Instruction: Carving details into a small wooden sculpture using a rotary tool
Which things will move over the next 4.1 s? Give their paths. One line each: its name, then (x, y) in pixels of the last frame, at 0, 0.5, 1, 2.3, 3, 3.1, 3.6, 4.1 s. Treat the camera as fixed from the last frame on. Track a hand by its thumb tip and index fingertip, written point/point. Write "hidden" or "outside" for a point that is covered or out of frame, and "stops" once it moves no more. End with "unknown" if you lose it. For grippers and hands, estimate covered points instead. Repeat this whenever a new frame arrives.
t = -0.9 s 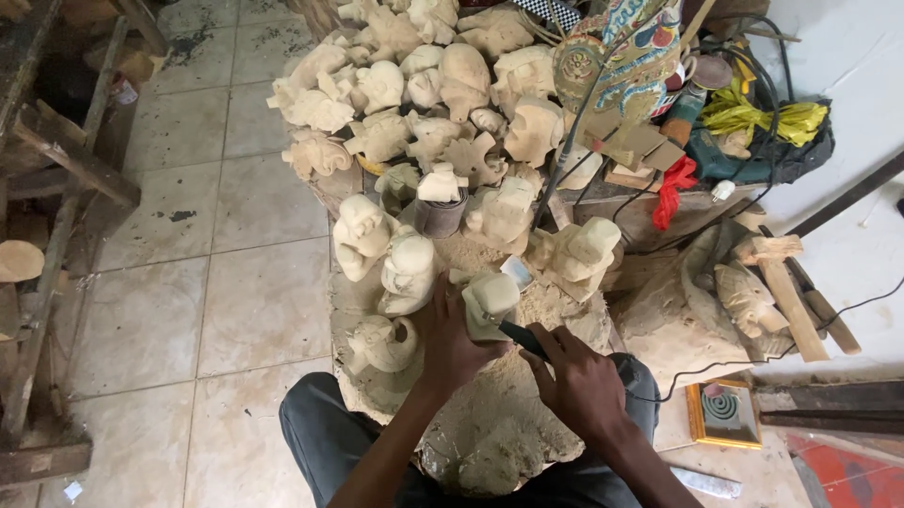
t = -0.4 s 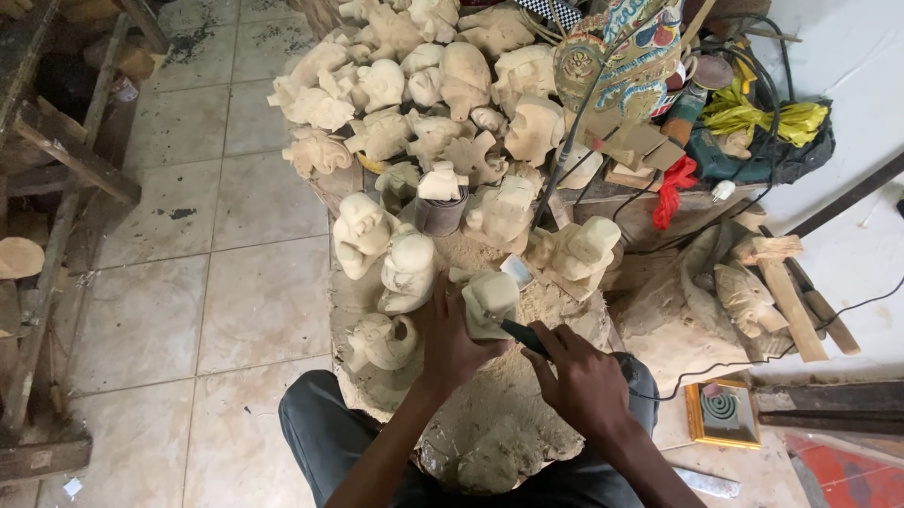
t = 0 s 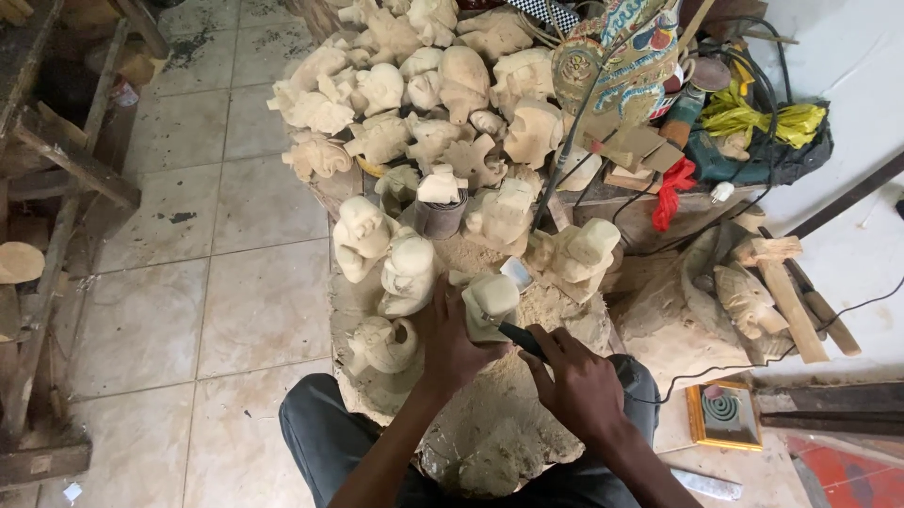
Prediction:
dark green rotary tool: (525, 340) (533, 331) (526, 336) (560, 342) (545, 333) (542, 335) stops
left hand: (512, 346)/(458, 279) (509, 349)/(460, 282) (516, 345)/(456, 280) (489, 316)/(477, 270) stops
right hand: (523, 354)/(531, 327) (532, 349)/(541, 319) (525, 352)/(534, 324) (557, 355)/(564, 330) (537, 339)/(535, 320) (537, 338)/(533, 322) stops

